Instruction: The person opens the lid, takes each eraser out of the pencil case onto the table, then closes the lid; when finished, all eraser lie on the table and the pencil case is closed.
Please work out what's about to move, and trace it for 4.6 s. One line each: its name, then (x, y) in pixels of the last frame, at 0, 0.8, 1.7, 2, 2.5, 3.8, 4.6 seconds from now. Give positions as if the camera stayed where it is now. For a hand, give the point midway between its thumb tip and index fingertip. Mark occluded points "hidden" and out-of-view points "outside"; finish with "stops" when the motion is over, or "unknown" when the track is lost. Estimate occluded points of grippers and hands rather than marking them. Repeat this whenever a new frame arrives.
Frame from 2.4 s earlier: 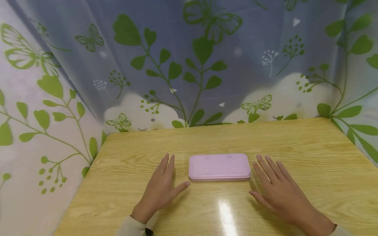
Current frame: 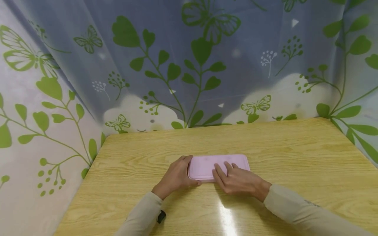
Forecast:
pink pencil case with hinged lid: (219, 167) (218, 167) (218, 164) (218, 162) (218, 159) (217, 155) (217, 155)
left hand: (196, 167) (197, 166) (196, 161) (194, 159) (193, 154) (192, 150) (192, 150)
right hand: (216, 172) (219, 169) (238, 163) (240, 160) (241, 147) (245, 149) (234, 160)

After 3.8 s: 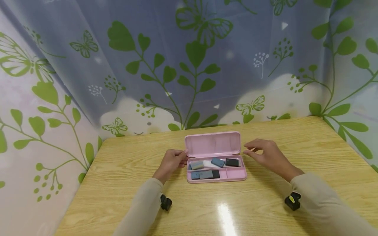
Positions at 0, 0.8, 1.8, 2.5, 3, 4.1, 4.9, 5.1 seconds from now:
black eraser: (232, 162) (232, 162) (236, 158) (256, 155) (261, 153) stops
right hand: (241, 148) (231, 160) (233, 158) (252, 153) (256, 152) (247, 154) (223, 162) (219, 162)

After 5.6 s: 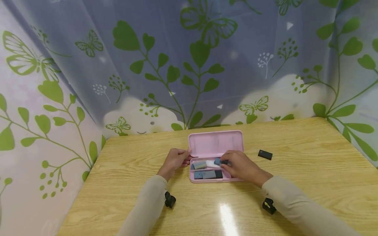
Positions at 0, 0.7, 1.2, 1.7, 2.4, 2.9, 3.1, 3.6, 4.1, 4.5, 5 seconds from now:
blue eraser: (220, 161) (222, 160) (235, 157) (251, 153) (274, 149) (278, 151) stops
right hand: (219, 162) (221, 160) (233, 157) (248, 153) (269, 149) (274, 150) (274, 151) (269, 149) (252, 154) (240, 158) (235, 160)

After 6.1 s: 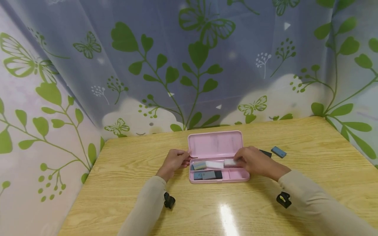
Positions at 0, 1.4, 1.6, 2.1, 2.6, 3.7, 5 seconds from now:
white eraser: (232, 163) (264, 159) (265, 161) (266, 163) stops
right hand: (234, 160) (263, 158) (264, 161) (265, 163) (263, 162) (225, 166) (211, 172)

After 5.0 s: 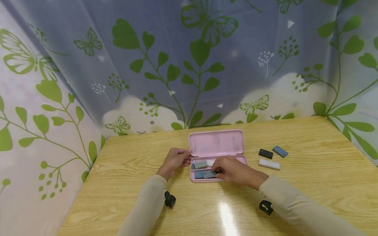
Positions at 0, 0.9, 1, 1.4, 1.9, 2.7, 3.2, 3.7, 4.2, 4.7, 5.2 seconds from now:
gray eraser: (210, 174) (209, 174) (209, 174) (210, 174) (217, 168) (246, 155) (256, 147) (260, 143) stops
right hand: (212, 171) (212, 171) (212, 171) (213, 170) (220, 167) (247, 155) (257, 147) (259, 144) (261, 144) (257, 143) (246, 147)

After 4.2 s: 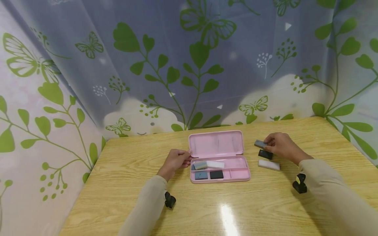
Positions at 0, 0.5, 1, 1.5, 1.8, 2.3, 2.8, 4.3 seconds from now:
white eraser: (216, 165) (216, 165) (216, 165) (216, 165) (216, 165) (216, 165) (214, 164) (229, 158)
right hand: (261, 145) (257, 144) (246, 147) (231, 156) (224, 160) (217, 162) (216, 164) (231, 156)

